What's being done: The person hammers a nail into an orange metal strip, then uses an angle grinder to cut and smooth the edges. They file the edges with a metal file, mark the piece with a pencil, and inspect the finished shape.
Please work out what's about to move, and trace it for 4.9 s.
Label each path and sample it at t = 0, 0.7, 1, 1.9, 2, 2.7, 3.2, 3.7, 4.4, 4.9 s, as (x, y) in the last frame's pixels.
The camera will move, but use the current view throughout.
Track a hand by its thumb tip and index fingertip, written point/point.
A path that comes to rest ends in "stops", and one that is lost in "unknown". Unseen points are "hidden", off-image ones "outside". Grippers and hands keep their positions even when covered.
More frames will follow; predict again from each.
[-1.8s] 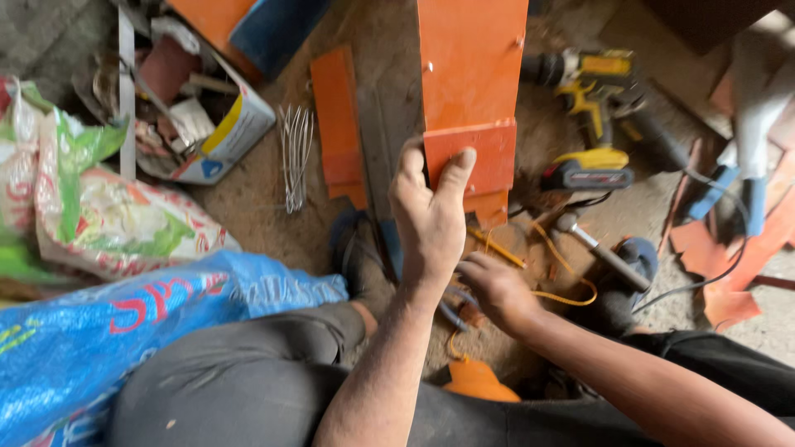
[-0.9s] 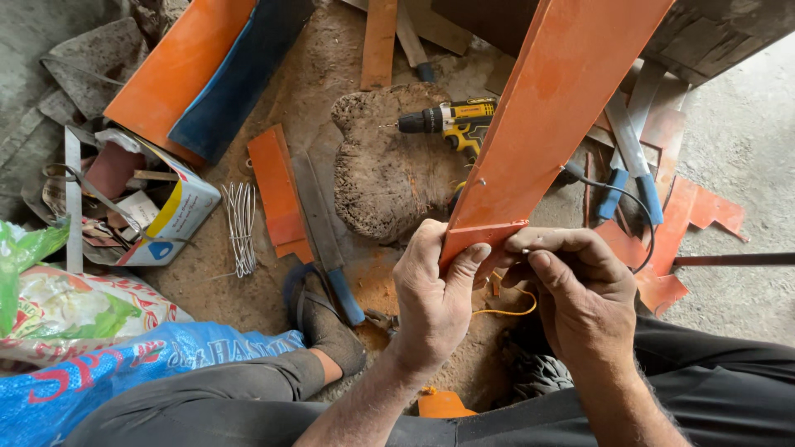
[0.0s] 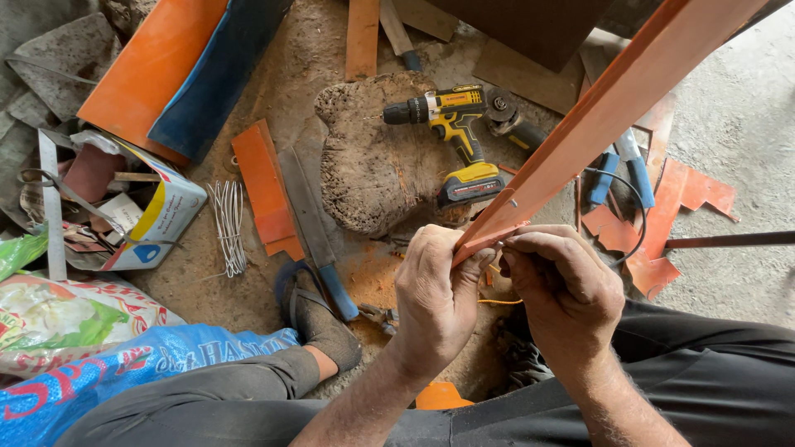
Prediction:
orange metal strip with notched end: (609, 106) (640, 160) (609, 125) (324, 157) (329, 158) (327, 146) (322, 145) (328, 142) (337, 140) (329, 143)
small nail: (499, 246) (513, 228) (518, 221) hidden hidden hidden hidden hidden hidden hidden
ball-peen hammer: hidden hidden hidden (526, 234) (528, 235) (432, 200) (397, 189) (408, 186) (398, 180) (402, 181)
left hand: (489, 247)/(473, 235) (480, 260)/(476, 245) (479, 248)/(474, 241) (353, 210)/(349, 211) (353, 208)/(349, 211) (358, 194)/(356, 203) (355, 192)/(358, 199) (356, 187)/(351, 196) (368, 189)/(357, 196) (360, 191)/(357, 198)
right hand: (510, 252)/(517, 239) (511, 247)/(516, 245) (497, 234)/(501, 237) (510, 240)/(520, 235) (509, 238)/(525, 239) (408, 209)/(415, 215) (372, 196)/(384, 199) (382, 197)/(388, 197) (380, 191)/(386, 192) (376, 194)/(378, 190)

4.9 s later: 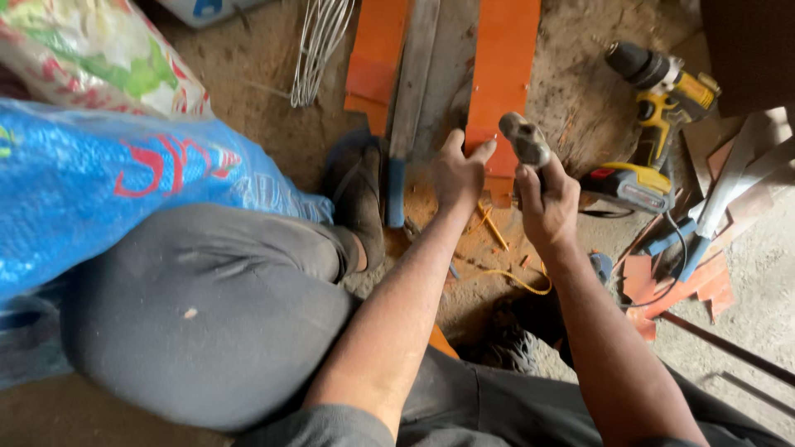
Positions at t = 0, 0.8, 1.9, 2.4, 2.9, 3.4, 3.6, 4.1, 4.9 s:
orange metal strip with notched end: (503, 65) (509, 60) (499, 66) (495, 68) (548, 66) (615, 43) (599, 60) (699, 16) outside
ball-peen hammer: (534, 168) (531, 160) (528, 170) (544, 195) (582, 285) (564, 287) (558, 284) (571, 318) (571, 318)
left hand: (488, 142)/(472, 144) (494, 138)/(475, 138) (488, 147)/(473, 151) (482, 142)/(461, 140) (508, 147)/(501, 128) (557, 135)/(560, 114) (549, 126)/(560, 111) (606, 169)/(610, 136) (765, 258)/(744, 219)
right hand: (518, 167)/(515, 161) (519, 162)/(517, 165) (509, 166)/(514, 159) (524, 195)/(525, 193) (567, 273)/(576, 279) (552, 283)/(558, 276) (540, 286)/(553, 276) (594, 269)/(603, 274) (633, 339)/(624, 296)

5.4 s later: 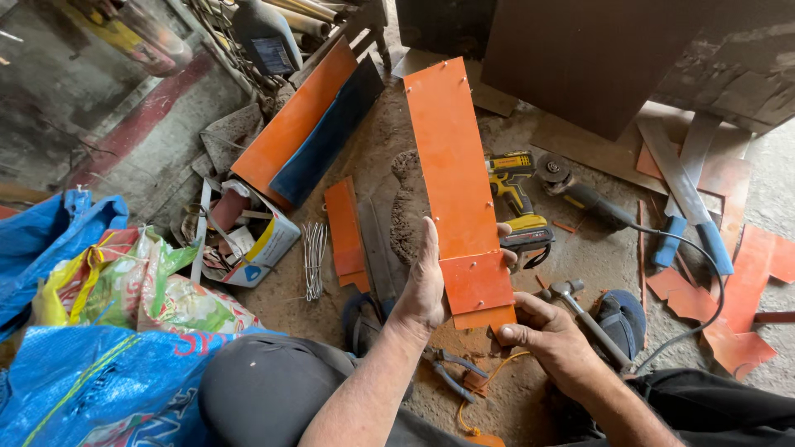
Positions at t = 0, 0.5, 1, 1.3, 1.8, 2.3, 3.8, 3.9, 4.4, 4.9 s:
orange metal strip with notched end: (456, 189) (450, 212) (415, 242) (418, 241) (434, 236) (441, 220) (398, 224) (404, 225) (408, 203) (452, 180)
left hand: (418, 217)/(487, 211) (403, 210)/(481, 210) (398, 221)/(422, 225) (419, 229)/(434, 229) (425, 242)/(426, 230) (434, 239)/(437, 227) (389, 221)/(427, 211) (381, 220)/(426, 212) (365, 217)/(435, 205) (417, 227)/(448, 220)
right hand: (502, 329)/(491, 305) (487, 345)/(481, 328) (478, 344)/(481, 313) (477, 346)/(479, 312) (487, 328)/(479, 340) (489, 322)/(486, 337) (501, 318)/(496, 287) (500, 324)/(497, 288) (494, 322)/(480, 310) (502, 304)/(493, 286)

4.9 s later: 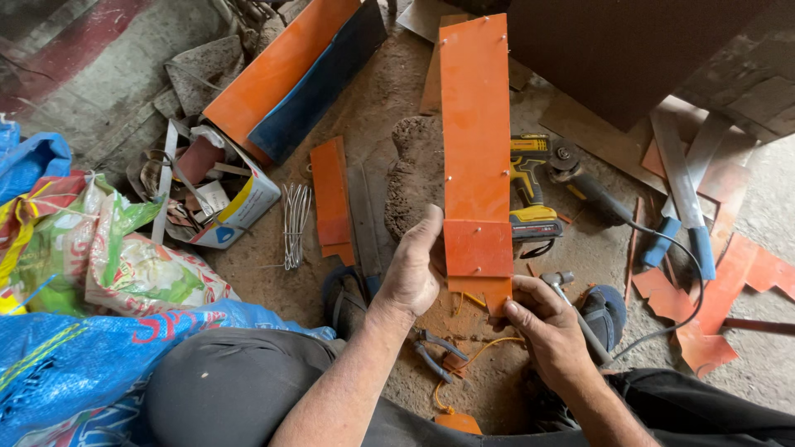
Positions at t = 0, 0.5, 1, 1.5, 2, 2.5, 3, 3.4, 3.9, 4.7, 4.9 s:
orange metal strip with notched end: (476, 161) (474, 153) (462, 160) (453, 162) (377, 120) (396, 118) (390, 146) (417, 141) (450, 144) (490, 137) (492, 138)
yellow and black cordless drill: (525, 184) (525, 184) (525, 184) (525, 184) (525, 184) (546, 198) (517, 334) (506, 333) stops
left hand: (432, 212)/(465, 207) (474, 238)/(478, 212) (475, 233)/(473, 213) (464, 231)/(463, 215) (417, 206)/(408, 187) (420, 214)/(411, 192) (421, 213)/(413, 200) (444, 218)/(440, 199) (467, 226)/(464, 203) (497, 257)/(496, 210) (496, 259)/(495, 213)
right hand: (513, 304)/(503, 282) (512, 297)/(504, 275) (514, 285)/(508, 269) (513, 290)/(503, 274) (551, 212)/(570, 196) (537, 220)/(550, 205) (520, 359)/(526, 340) (506, 352)/(514, 336) (496, 356)/(505, 333) (499, 353)/(508, 326) (499, 353)/(507, 325)

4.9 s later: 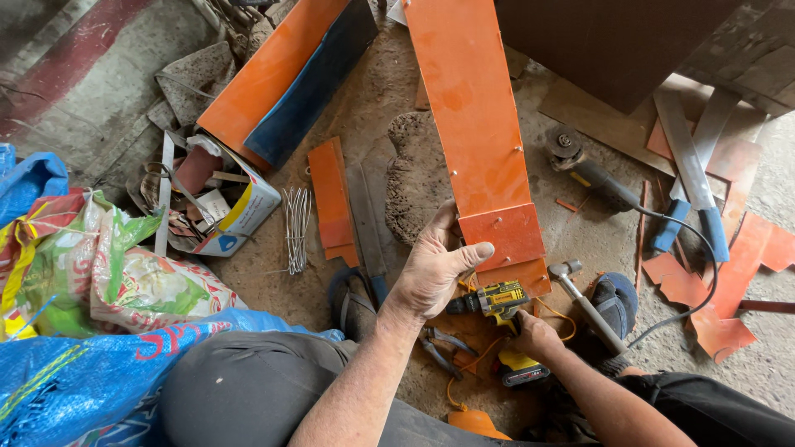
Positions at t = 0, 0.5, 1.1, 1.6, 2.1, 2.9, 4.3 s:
orange metal strip with notched end: (476, 124) (485, 131) (559, 188) (535, 286) (486, 251) (475, 254) (534, 191)
yellow and black cordless drill: (511, 323) (507, 323) (525, 335) stops
corded angle grinder: (593, 173) (593, 173) (593, 173) (593, 173) (593, 173) (593, 173) (641, 175)
left hand: (489, 248)/(486, 201) (482, 239)/(482, 200) (472, 250)/(484, 225) (472, 269)/(477, 238) (461, 221)/(448, 212) (461, 202)/(463, 202) (510, 146)/(504, 152)
right hand: (507, 343)/(513, 314) (509, 344)/(521, 319) (705, 163)/(711, 155) (575, 284)/(583, 275) (545, 292)/(540, 287) (661, 278)/(659, 262) (649, 183)/(628, 173)

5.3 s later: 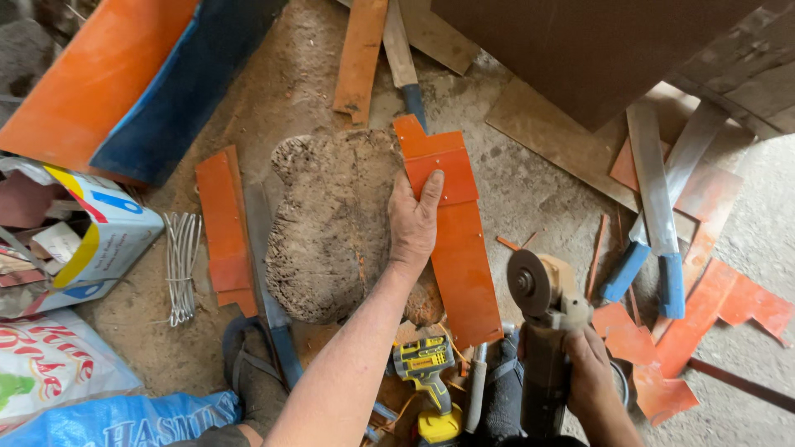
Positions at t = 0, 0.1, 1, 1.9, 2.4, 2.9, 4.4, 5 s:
corded angle grinder: (547, 341) (547, 325) (530, 274) (529, 268) (528, 265) (526, 259) (526, 248) (526, 242)
left hand: (439, 174)/(433, 169) (441, 176)/(433, 171) (448, 181)/(438, 177) (452, 185)/(442, 180) (453, 185)/(441, 180) (454, 188)/(442, 186) stops
right hand: (577, 333)/(532, 322) (569, 313)/(537, 304) (548, 270)/(522, 263) (549, 264)/(521, 252) (546, 261)/(520, 250) (545, 254)/(516, 248) (543, 241)/(517, 236) (543, 228)/(517, 225)

